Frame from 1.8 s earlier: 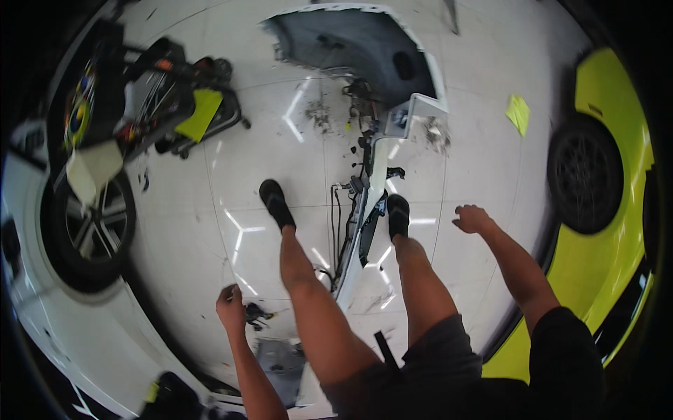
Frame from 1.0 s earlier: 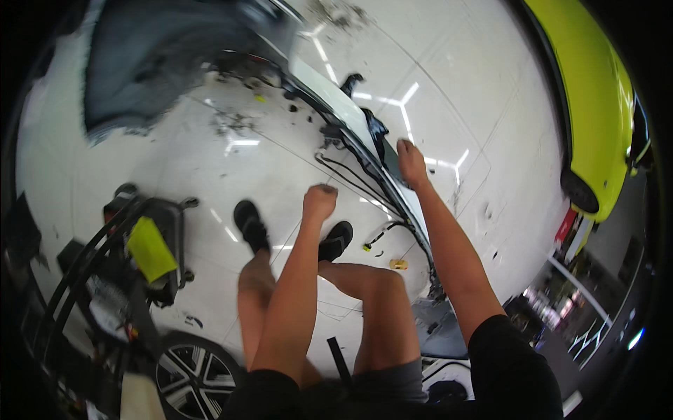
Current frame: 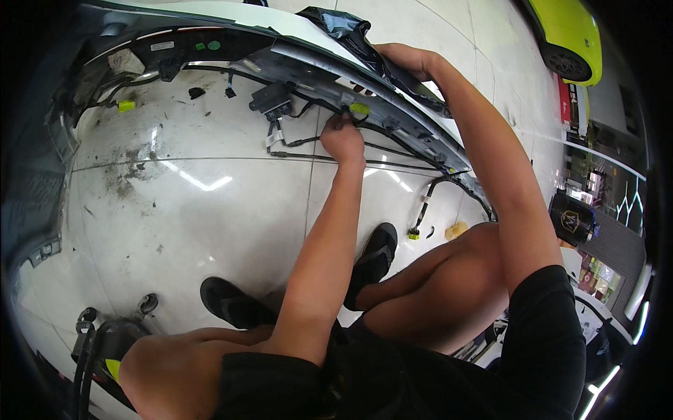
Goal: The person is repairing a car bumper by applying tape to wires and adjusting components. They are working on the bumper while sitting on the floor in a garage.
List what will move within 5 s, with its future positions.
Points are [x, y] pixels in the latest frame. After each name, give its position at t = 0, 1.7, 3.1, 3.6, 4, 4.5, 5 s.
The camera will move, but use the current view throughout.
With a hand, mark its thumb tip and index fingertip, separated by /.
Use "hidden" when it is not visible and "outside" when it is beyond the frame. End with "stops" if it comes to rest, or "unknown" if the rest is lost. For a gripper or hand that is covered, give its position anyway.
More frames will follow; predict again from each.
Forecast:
white car bumper: [370, 78] [372, 84] [383, 95] stops
black sensor module with cables: [300, 142] [300, 142] [301, 147] [332, 127] [339, 141] [361, 107] [354, 105]
left hand: [348, 114]/[348, 111] [346, 105]/[342, 109] [335, 161]/[334, 146] [352, 143]/[362, 133] [371, 163]/[369, 154] [392, 122]/[391, 113] [374, 110]/[368, 99]
right hand: [367, 48]/[368, 70] [362, 49]/[361, 69] [366, 165]/[364, 156] [398, 171]/[397, 151] [422, 196]/[424, 191] [428, 148]/[431, 142] [418, 143]/[421, 137]

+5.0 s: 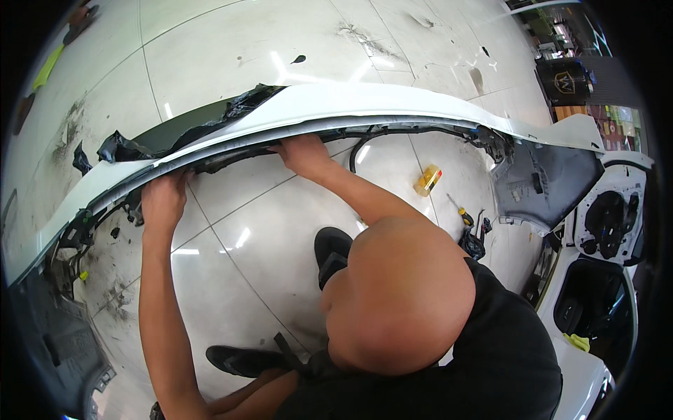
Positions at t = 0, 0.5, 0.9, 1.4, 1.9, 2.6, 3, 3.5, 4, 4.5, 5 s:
black sensor module with cables: [191, 170] [172, 194] [177, 212] [155, 190] [157, 198] [147, 191] [146, 180] [143, 182] [143, 183] [137, 194] [148, 178]
left hand: [185, 176]/[179, 168] [211, 164]/[206, 160] [215, 206]/[205, 197] [212, 185]/[207, 189] [143, 209]/[157, 207] [114, 224]/[122, 214] [117, 225]/[121, 220] [122, 232]/[119, 223] [122, 230]/[113, 228] [118, 238]/[106, 233] [121, 226]/[105, 216]
right hand: [271, 149]/[276, 137] [275, 160]/[274, 146] [232, 172]/[229, 157] [221, 151]/[224, 136] [235, 190]/[220, 173] [135, 237]/[127, 220] [120, 217]/[119, 202] [127, 208]/[114, 205] [125, 212]/[118, 204] [116, 224]/[107, 219] [129, 218]/[108, 211]

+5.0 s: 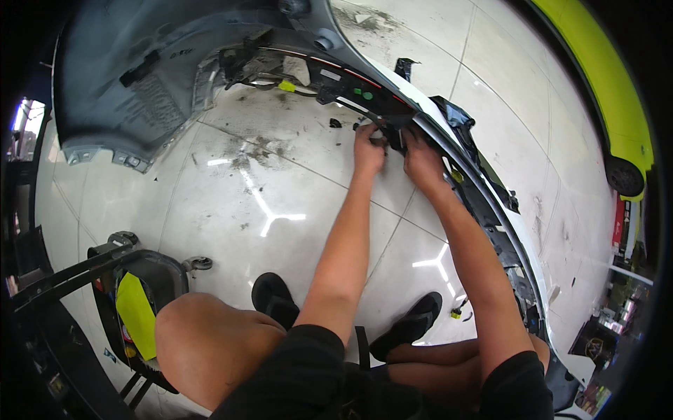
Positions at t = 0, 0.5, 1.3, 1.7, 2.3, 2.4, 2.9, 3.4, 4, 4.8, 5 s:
white car bumper: [471, 170] [471, 170] [471, 170] [471, 170] [471, 170] [471, 170] [478, 188] [468, 185] [471, 171] [461, 194] [467, 207]
left hand: [378, 139]/[380, 119] [375, 138]/[385, 121] [386, 142]/[385, 126] [386, 142]/[383, 132] [382, 140]/[370, 132] [373, 133]/[359, 127] [470, 144]/[468, 156] [497, 164]/[491, 170] [488, 166]/[488, 170] [482, 175]/[482, 178] [490, 169]/[486, 173]
right hand: [409, 152]/[403, 127] [407, 151]/[404, 130] [400, 154]/[408, 155] [401, 151]/[409, 158] [407, 158]/[410, 162] [396, 162]/[399, 162] [538, 159]/[531, 171] [513, 174]/[503, 188] [495, 163]/[496, 170] [481, 207]/[478, 217] [482, 211]/[480, 222]

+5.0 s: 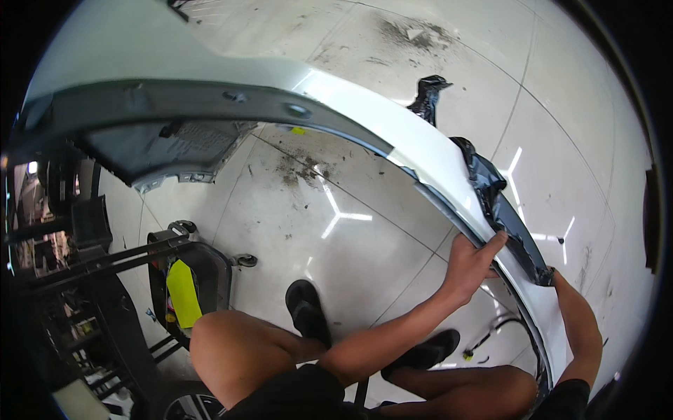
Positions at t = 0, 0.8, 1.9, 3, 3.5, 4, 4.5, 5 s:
white car bumper: [505, 252] [623, 298] hidden hidden hidden hidden hidden hidden

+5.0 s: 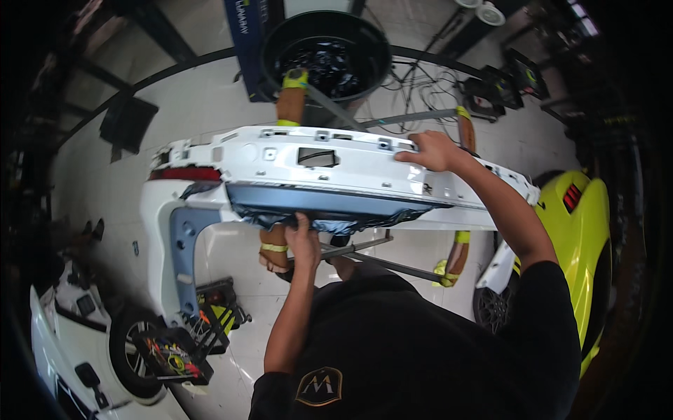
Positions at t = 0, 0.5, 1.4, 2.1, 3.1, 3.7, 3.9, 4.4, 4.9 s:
white car bumper: [321, 181] [318, 178] [301, 178] stops
small scrap of blue-grey vinyl film: [200, 189] [200, 189] [200, 189] [200, 180] [197, 172] [341, 332] [333, 341] [333, 349] [329, 348]
left hand: [298, 213]/[299, 206] [305, 219]/[308, 232] [201, 241]/[202, 242] [209, 181]/[204, 173] [201, 170]/[205, 136] [165, 165]/[167, 158] [140, 168]/[142, 164] [160, 185]/[163, 174] [167, 190]/[175, 177]
right hand: [394, 159]/[418, 152] [388, 156]/[397, 138] [243, 250]/[251, 245] [218, 196]/[229, 199] [200, 205]/[214, 163] [341, 337]/[346, 345] [330, 338]/[338, 350] [334, 350]/[338, 344] [327, 349]/[329, 345]

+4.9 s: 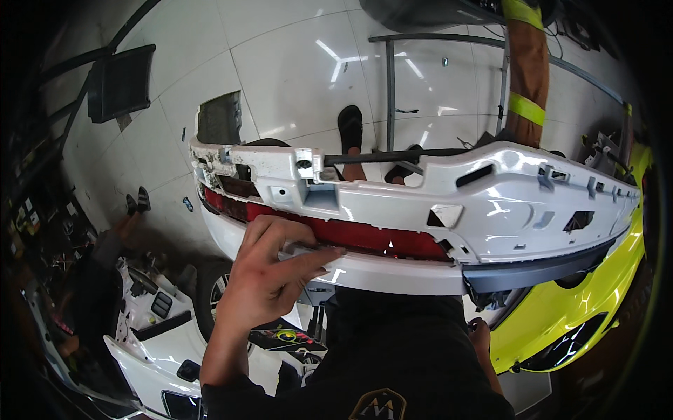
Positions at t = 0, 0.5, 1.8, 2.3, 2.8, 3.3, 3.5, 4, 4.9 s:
small scrap of blue-grey vinyl film: [471, 328] [473, 313] [461, 323] hidden hidden hidden hidden hidden hidden
left hand: [313, 274]/[328, 251] [342, 297]/[324, 262] [501, 278]/[511, 275] [496, 290]/[505, 275] [441, 274]/[419, 256] [438, 283]/[441, 260] [430, 282]/[430, 257] [416, 285]/[423, 252] [419, 283]/[431, 251]
right hand: [469, 328]/[472, 324] [472, 315]/[476, 315] [470, 331]/[473, 327] [507, 328]/[544, 315] [492, 296]/[513, 274] [461, 280]/[480, 269] [463, 276]/[480, 265] [474, 269]/[488, 272] [524, 284]/[520, 291]

